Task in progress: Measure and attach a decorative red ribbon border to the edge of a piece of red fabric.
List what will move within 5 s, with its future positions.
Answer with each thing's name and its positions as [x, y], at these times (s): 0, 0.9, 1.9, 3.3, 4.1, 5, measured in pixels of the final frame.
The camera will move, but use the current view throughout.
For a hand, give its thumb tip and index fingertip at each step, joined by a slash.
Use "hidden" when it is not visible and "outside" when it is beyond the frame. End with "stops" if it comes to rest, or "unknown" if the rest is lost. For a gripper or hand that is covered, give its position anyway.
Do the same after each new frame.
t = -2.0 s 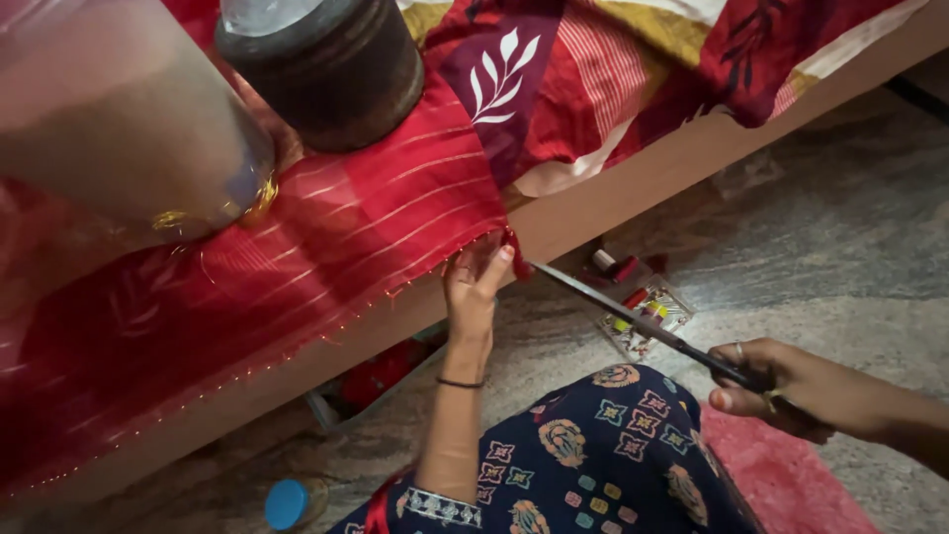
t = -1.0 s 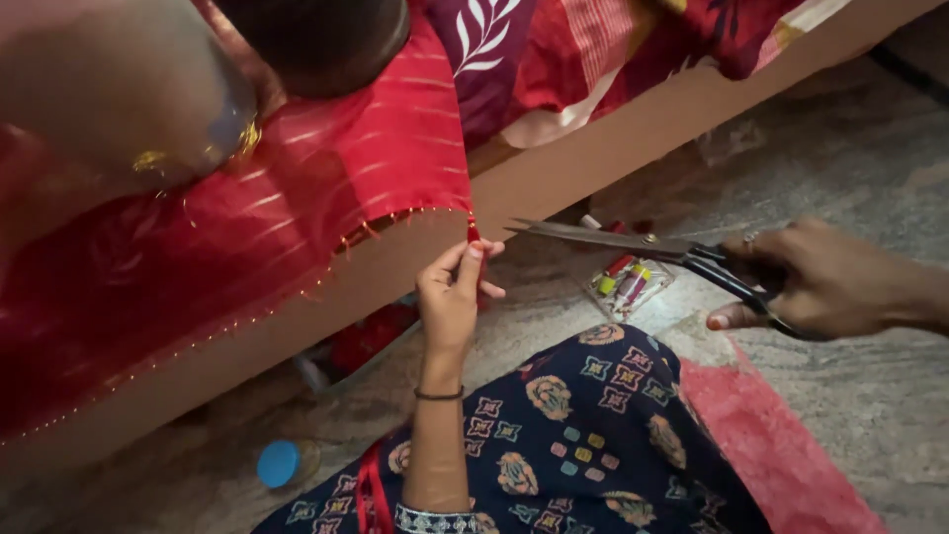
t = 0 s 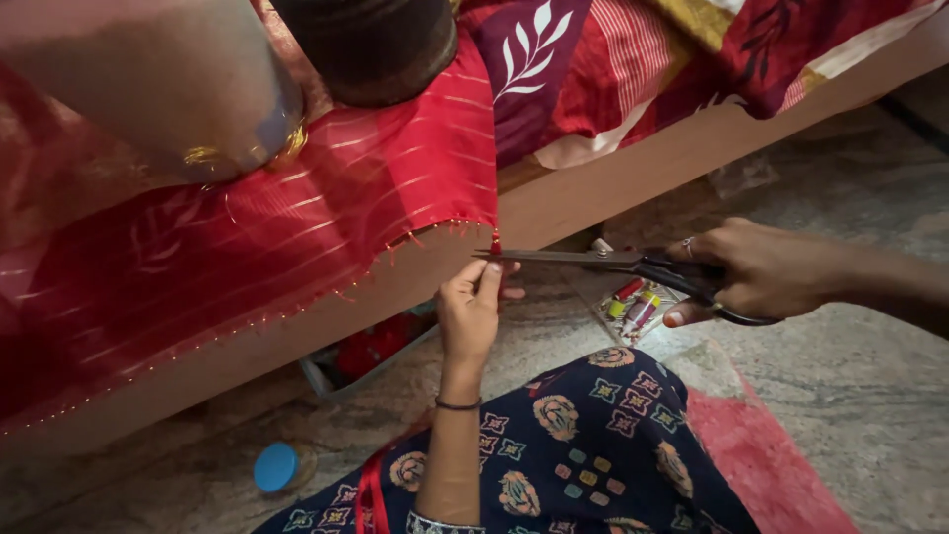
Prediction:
red fabric with gold stripes: [274, 237] [263, 233] [263, 233] [337, 182] [348, 175] [355, 170]
short red thread tuft: [498, 276] [492, 316] hidden hidden hidden hidden
thin metal hook needle: hidden hidden hidden [562, 239] [571, 203] [576, 199]
left hand: [495, 261]/[513, 265] [482, 286]/[500, 283] [407, 332]/[398, 341] [538, 209]/[537, 200] [526, 215]/[527, 205] [530, 213]/[528, 205]
right hand: [660, 330]/[684, 295] [711, 518]/[687, 476] [626, 443]/[614, 429] [578, 254]/[573, 237] [559, 205]/[553, 197] [557, 200]/[553, 189]

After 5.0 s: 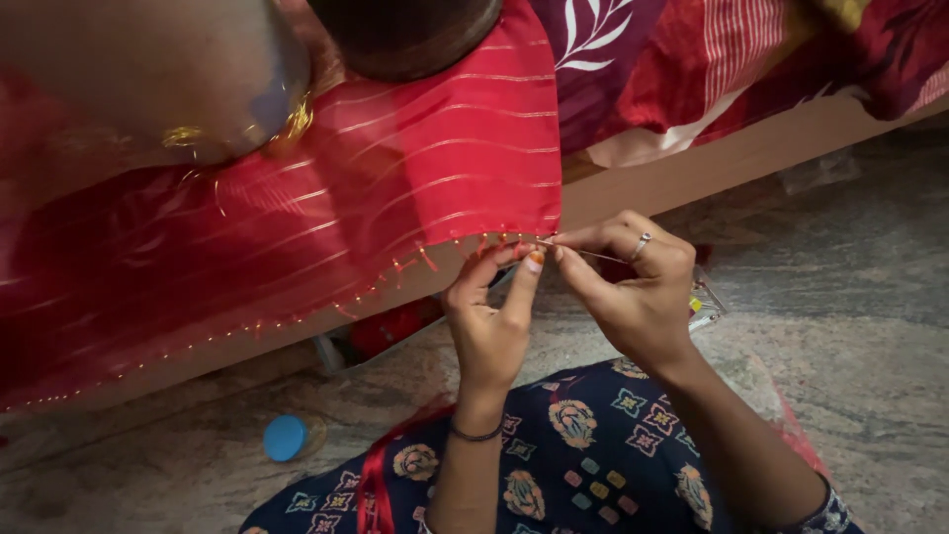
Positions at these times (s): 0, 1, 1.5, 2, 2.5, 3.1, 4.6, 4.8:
red fabric with gold stripes: [304, 230] [299, 231] [301, 234] [281, 248] [263, 253] [255, 258] [258, 259] [252, 253]
left hand: [532, 257]/[531, 246] [531, 258]/[528, 248] [545, 259]/[537, 249] [566, 265]/[572, 240] [546, 247]/[560, 252] [543, 246]/[564, 246] [542, 247]/[568, 232] [548, 248]/[571, 229]
right hand: [564, 250]/[561, 237] [558, 253]/[555, 234] [567, 252]/[565, 222] [599, 240]/[593, 234] [566, 228]/[554, 220] [572, 209]/[564, 200] [563, 217]/[561, 208] [549, 226]/[541, 214]

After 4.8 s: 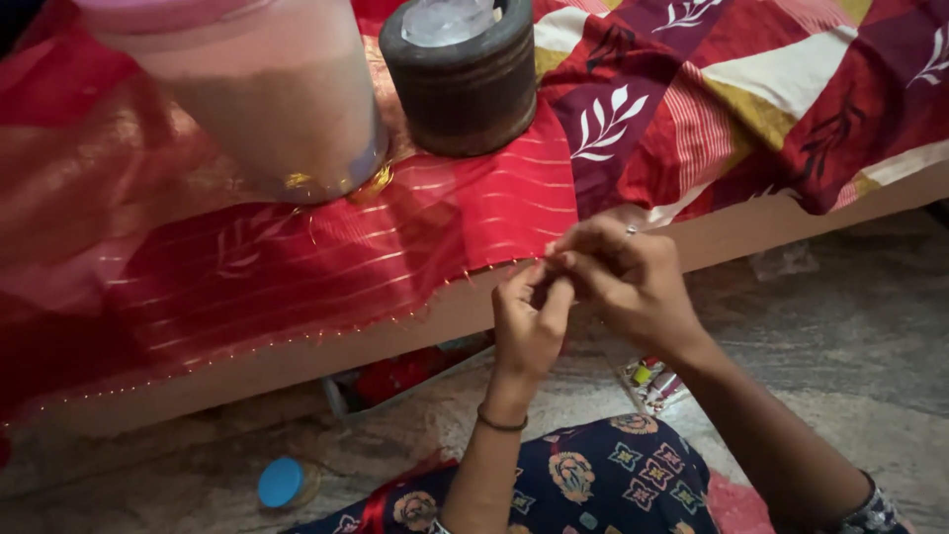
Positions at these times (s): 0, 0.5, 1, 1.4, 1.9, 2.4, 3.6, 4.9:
red fabric with gold stripes: [326, 264] [327, 272] [329, 278] [334, 275] [343, 265] [343, 257] [345, 259] [339, 266]
ribbon-like red thread bundle: [573, 311] [565, 315] [569, 314] [563, 315] [560, 303] [567, 275] [568, 277] [559, 259]
left hand: [563, 275]/[581, 261] [558, 274]/[578, 268] [558, 270]/[577, 268] [548, 272]/[568, 267] [552, 268]/[574, 268] [554, 262]/[578, 256] [557, 269]/[584, 243] [551, 286]/[579, 280]
right hand: [568, 254]/[562, 244] [575, 257]/[565, 247] [574, 249]/[561, 243] [568, 248]/[556, 241] [574, 240]/[563, 237] [584, 236]/[576, 235] [593, 213]/[590, 209] [586, 204]/[582, 199]

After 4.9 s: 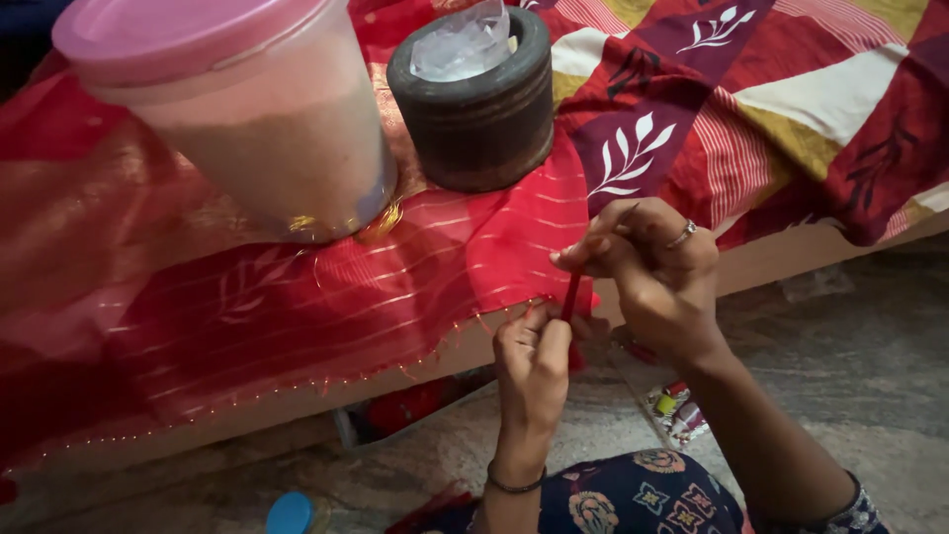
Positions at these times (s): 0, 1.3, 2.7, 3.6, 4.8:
ribbon-like red thread bundle: [571, 297] [579, 307] [571, 337] [577, 334] [605, 335]
left hand: [561, 324]/[593, 319] [559, 336]/[571, 316] [542, 351]/[541, 328] [572, 350]/[567, 348] [558, 333]/[566, 328]
right hand: [603, 238]/[598, 233] [653, 247]/[650, 236] [574, 351]/[556, 357] [581, 346]/[559, 347] [689, 372]/[659, 352]

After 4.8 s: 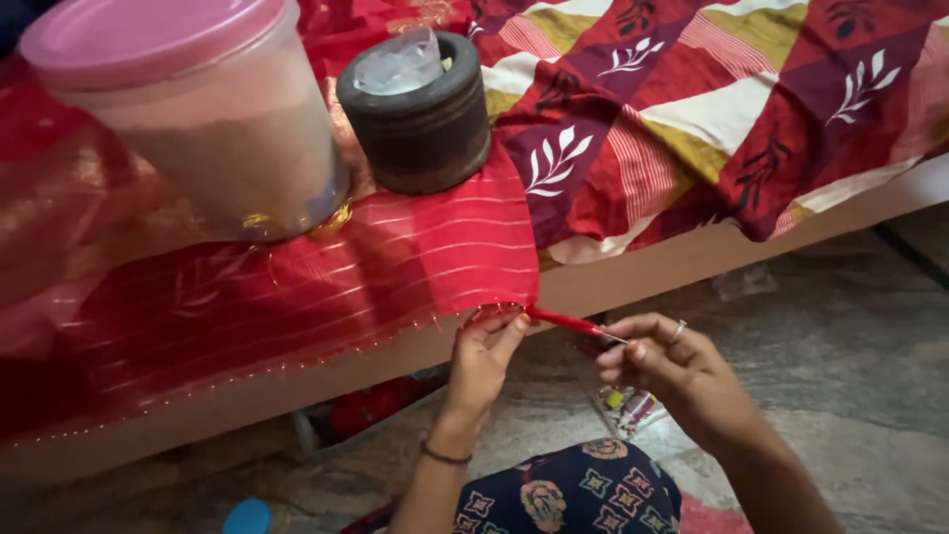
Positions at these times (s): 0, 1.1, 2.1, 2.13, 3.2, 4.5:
ribbon-like red thread bundle: [564, 320] [561, 328] [557, 346] [558, 347] [542, 301] [526, 328]
left hand: [522, 321]/[529, 317] [544, 313]/[547, 306] [543, 319]/[554, 313] [543, 318]/[554, 313] [531, 329]/[547, 335] [522, 335]/[533, 330]
right hand: [637, 348]/[612, 333] [606, 297]/[589, 321] [601, 331]/[581, 352] [602, 330]/[582, 353] [601, 188]/[580, 209] [533, 319]/[518, 326]

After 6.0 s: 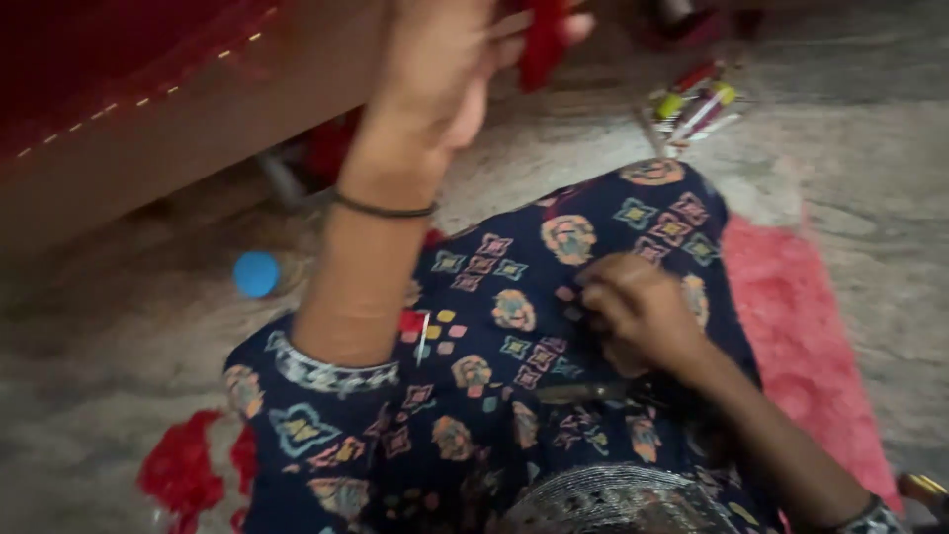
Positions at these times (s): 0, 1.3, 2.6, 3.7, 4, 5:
red fabric with gold stripes: hidden [86, 4] [51, 41] outside [85, 1] [133, 13]
ribbon-like red thread bundle: hidden [486, 48] [474, 60] [488, 44] outside outside
right hand: [601, 295]/[598, 277] [581, 53]/[511, 3] [611, 152]/[621, 159] [494, 39]/[471, 42] outside outside

